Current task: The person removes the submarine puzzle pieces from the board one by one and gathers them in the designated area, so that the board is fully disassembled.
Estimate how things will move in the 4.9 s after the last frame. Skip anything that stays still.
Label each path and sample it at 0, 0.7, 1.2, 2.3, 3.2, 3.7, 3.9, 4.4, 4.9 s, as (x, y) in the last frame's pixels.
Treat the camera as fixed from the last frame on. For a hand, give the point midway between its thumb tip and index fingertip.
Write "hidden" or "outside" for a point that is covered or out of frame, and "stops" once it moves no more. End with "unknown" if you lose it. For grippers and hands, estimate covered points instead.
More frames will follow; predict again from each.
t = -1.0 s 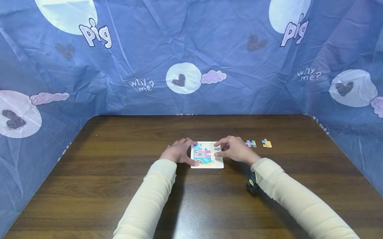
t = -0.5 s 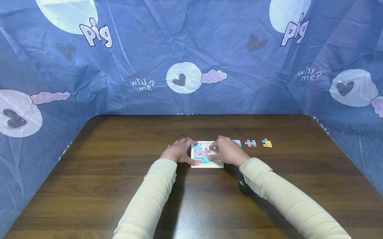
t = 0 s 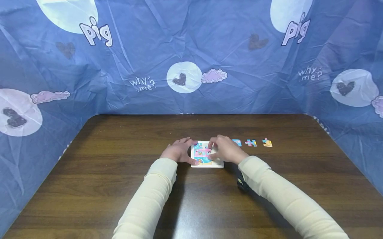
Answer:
pink center puzzle piece: (207, 153) (207, 151) (208, 151) (231, 145) (255, 151) (258, 155) stops
right hand: (206, 152) (206, 152) (206, 151) (229, 145) (252, 150) (254, 154) (254, 154) (253, 154) (251, 150)

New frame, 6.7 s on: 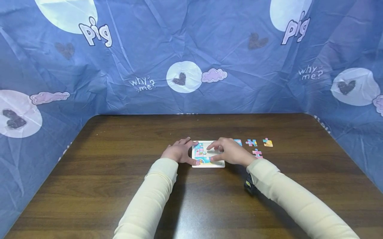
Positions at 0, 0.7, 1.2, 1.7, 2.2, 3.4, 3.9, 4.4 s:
blue and yellow edge puzzle piece: (207, 161) (207, 161) (207, 161) (207, 160) (207, 159) (211, 155) (231, 149) (252, 148)
right hand: (206, 153) (203, 153) (206, 154) (207, 160) (207, 159) (211, 154) (229, 149) (249, 147)

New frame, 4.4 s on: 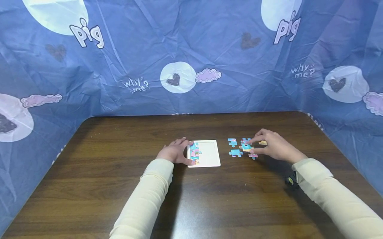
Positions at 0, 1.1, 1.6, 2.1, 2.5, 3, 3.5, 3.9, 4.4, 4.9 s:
blue and yellow edge puzzle piece: (247, 147) (267, 153) stops
right hand: (244, 146) (263, 152) (264, 152) (258, 147) (244, 142) (225, 141) (208, 144) (198, 147) (194, 150) (195, 150)

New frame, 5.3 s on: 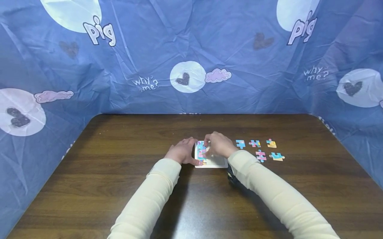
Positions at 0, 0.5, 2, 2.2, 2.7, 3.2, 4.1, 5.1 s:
blue corner puzzle piece with pink spots: (202, 146) (202, 146) (204, 146) (204, 146) (211, 149) (215, 148) (236, 149) (246, 166)
right hand: (203, 150) (202, 146) (205, 147) (205, 146) (211, 149) (215, 147) (235, 148) (243, 164)

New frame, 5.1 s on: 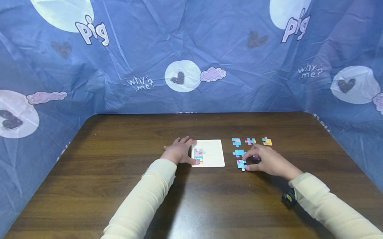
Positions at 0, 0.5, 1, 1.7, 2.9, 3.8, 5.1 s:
pink and blue edge puzzle piece: (199, 152) (199, 152) (199, 152) (199, 152) (199, 149) (204, 149) (224, 147)
right hand: (239, 162) (239, 163) (234, 156) (206, 149) (200, 148) (204, 149) (223, 146)

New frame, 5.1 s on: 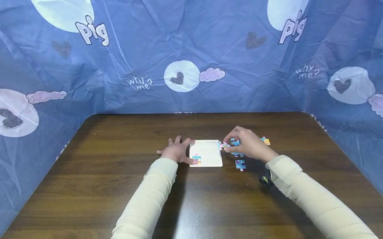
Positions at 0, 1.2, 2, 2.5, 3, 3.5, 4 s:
pink and blue edge puzzle piece: (223, 146) (257, 164) stops
right hand: (222, 146) (253, 162) (252, 160) (231, 153) (208, 155) (198, 158) (196, 159)

